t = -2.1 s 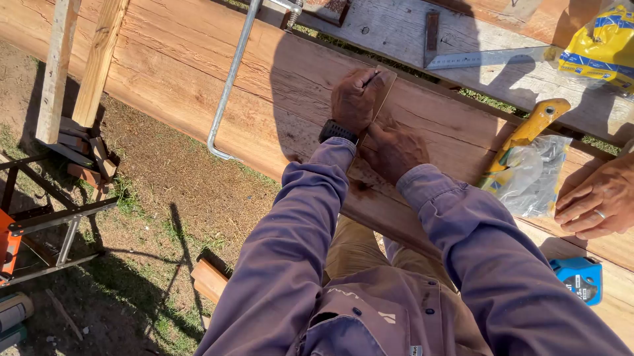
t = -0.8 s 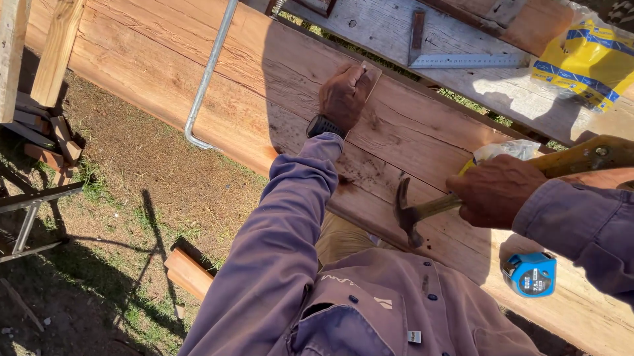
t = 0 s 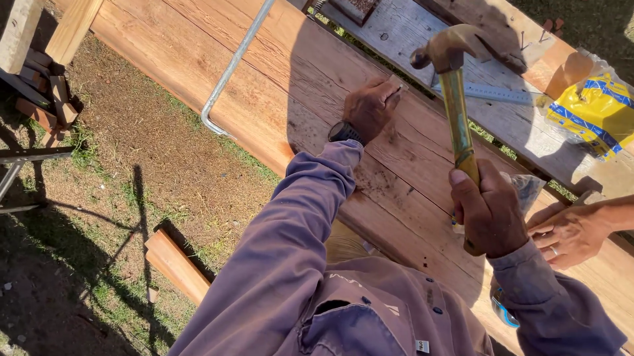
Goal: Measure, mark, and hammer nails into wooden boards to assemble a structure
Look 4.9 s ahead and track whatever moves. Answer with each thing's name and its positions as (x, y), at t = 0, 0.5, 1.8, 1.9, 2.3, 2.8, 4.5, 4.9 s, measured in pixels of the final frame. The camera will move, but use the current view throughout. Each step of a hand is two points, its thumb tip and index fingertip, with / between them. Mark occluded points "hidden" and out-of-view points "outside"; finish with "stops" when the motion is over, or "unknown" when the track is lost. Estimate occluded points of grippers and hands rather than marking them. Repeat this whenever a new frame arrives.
yellow-handled claw hammer: (462, 138) (452, 138) (461, 109) (470, 109) (478, 109) (561, 82) (436, 149) (562, 143)
left hand: (399, 92)/(392, 96) (398, 93)/(393, 94) (409, 102)/(386, 85) (408, 102)/(385, 85) (375, 87)/(373, 82) (373, 84)/(370, 77) (371, 81)/(367, 77) (365, 79)/(363, 78)
right hand: (457, 174)/(461, 191) (453, 168)/(467, 184) (469, 121)/(459, 136) (474, 124)/(472, 139) (477, 158)/(478, 152) (518, 146)/(524, 130) (450, 174)/(453, 178) (521, 185)/(515, 177)

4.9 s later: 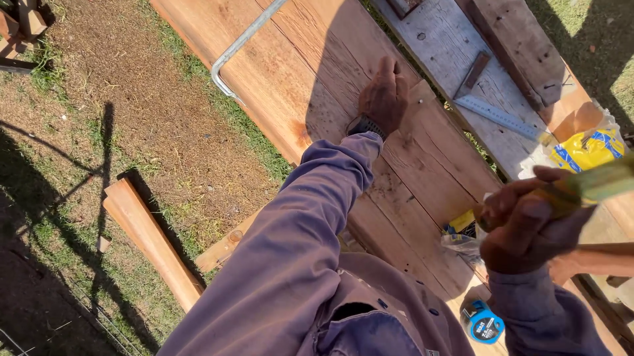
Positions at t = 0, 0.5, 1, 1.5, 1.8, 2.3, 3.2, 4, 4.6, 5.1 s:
yellow-handled claw hammer: (594, 188) (593, 205) (539, 159) (433, 200) (434, 208) (432, 203) (434, 206) (437, 209) (440, 211) (457, 188)
steel nail: hidden hidden hidden hidden (377, 86) (366, 109) (402, 234) (412, 246) (371, 110) (377, 115)
left hand: (399, 74)/(397, 73) (395, 71)/(394, 73) (400, 66)/(395, 71) (391, 71)/(393, 73) (379, 64)/(380, 66) (371, 92)/(373, 90) (409, 221)/(408, 218) (405, 242)/(409, 239) (376, 113)/(376, 104) (378, 116)/(381, 108)
right hand: (543, 218)/(527, 206) (546, 204)/(527, 201) (493, 196)/(480, 186) (428, 227)/(420, 233) (428, 228)/(429, 243) (429, 228)/(428, 238) (398, 243)/(411, 236) (418, 244)/(422, 242) (426, 237)/(433, 248) (452, 227)/(447, 231)

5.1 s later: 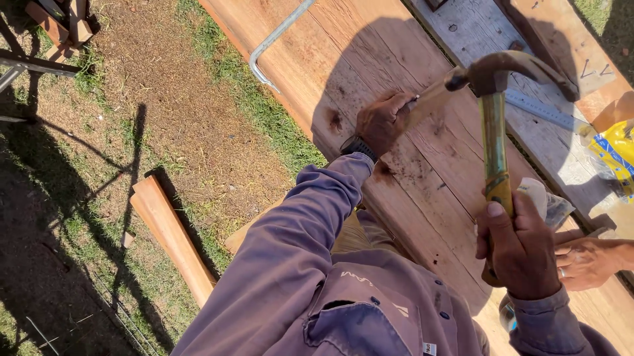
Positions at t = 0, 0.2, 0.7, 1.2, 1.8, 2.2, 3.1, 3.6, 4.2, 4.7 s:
yellow-handled claw hammer: (496, 163) (486, 146) (463, 158) (463, 163) (477, 144) (527, 140) (609, 212) (536, 120) (452, 193) (455, 183)
left hand: (410, 103)/(413, 96) (406, 106)/(415, 97) (410, 106)/(414, 98) (408, 108)/(415, 99) (388, 99)/(388, 100) (386, 102)/(384, 105) (378, 96)/(379, 96) (374, 99)/(374, 99) (381, 98)/(382, 99) (382, 90)/(382, 94)
right hand: (491, 202)/(485, 208) (479, 187)/(482, 190) (472, 193)/(486, 190) (467, 196)/(475, 193) (479, 181)/(484, 184) (512, 200)/(526, 181) (633, 171)/(595, 190) (527, 171)/(509, 170) (447, 215)/(440, 223) (459, 209)/(448, 218)

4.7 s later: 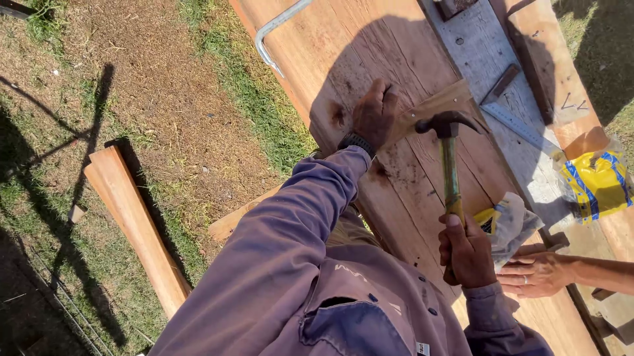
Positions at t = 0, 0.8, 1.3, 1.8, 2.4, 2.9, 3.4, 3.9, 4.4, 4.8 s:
yellow-handled claw hammer: (452, 190) (435, 207) (436, 209) (438, 206) (432, 210) (423, 211) (430, 208) (498, 232) (531, 285) (452, 200)
steel nail: hidden (396, 90) (394, 99) (425, 136) (406, 157) (367, 153) (358, 155) (342, 179) stops
left hand: (393, 88)/(392, 92) (396, 91)/(399, 82) (386, 102)/(386, 90) (398, 127)/(403, 125) (397, 132)/(402, 127) (391, 139)/(396, 131) (392, 138)/(397, 130) (336, 155)/(322, 154) stops
right hand: (454, 215)/(441, 222) (435, 232)/(429, 242) (434, 234)/(433, 246) (433, 231)/(431, 251) (424, 236)/(425, 251) (422, 236)/(422, 241) (429, 232)/(433, 243) (455, 271)/(444, 254) (487, 298)/(482, 259) (447, 240)/(443, 233)

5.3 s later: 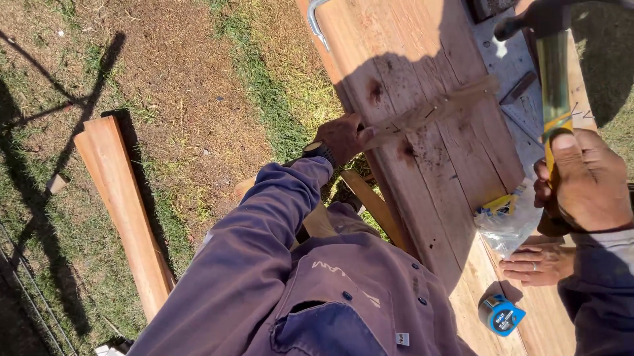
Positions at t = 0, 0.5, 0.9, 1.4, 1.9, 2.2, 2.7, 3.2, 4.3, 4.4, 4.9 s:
yellow-handled claw hammer: (557, 109) (526, 102) (519, 112) (504, 143) (450, 179) (573, 190) (578, 190) (549, 146) (592, 183) (590, 209) (584, 203)
right hand: (563, 137)/(546, 146) (534, 123)/(531, 142) (536, 130)/(531, 144) (516, 163)/(512, 178) (455, 200)/(448, 215) (489, 202)/(466, 211) (496, 195)/(470, 202) (537, 197)/(500, 194) (544, 179)/(520, 182) (567, 191)/(542, 188) (519, 192)/(493, 198)

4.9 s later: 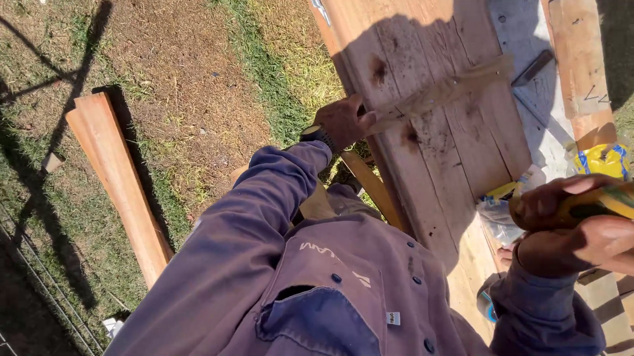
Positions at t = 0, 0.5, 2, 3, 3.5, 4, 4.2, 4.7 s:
yellow-handled claw hammer: (599, 206) (456, 197) (438, 190) (422, 181) (417, 178) (436, 173) (440, 174) hidden
steel nail: hidden hidden (382, 101) (386, 113) (385, 112) (389, 114) (387, 111) hidden
left hand: (377, 118)/(362, 110) (358, 103)/(357, 105) (395, 103)/(390, 105) (395, 111)/(394, 106) (394, 117)/(393, 109) (394, 116)/(392, 111) (396, 117)/(392, 110) (387, 126)/(383, 107)
right hand: (531, 191)/(502, 195) (451, 214)/(436, 229) (430, 205)/(415, 217) (418, 210)/(414, 213) (416, 208)/(419, 216) (432, 207)/(432, 210) (426, 214)/(425, 207) unknown

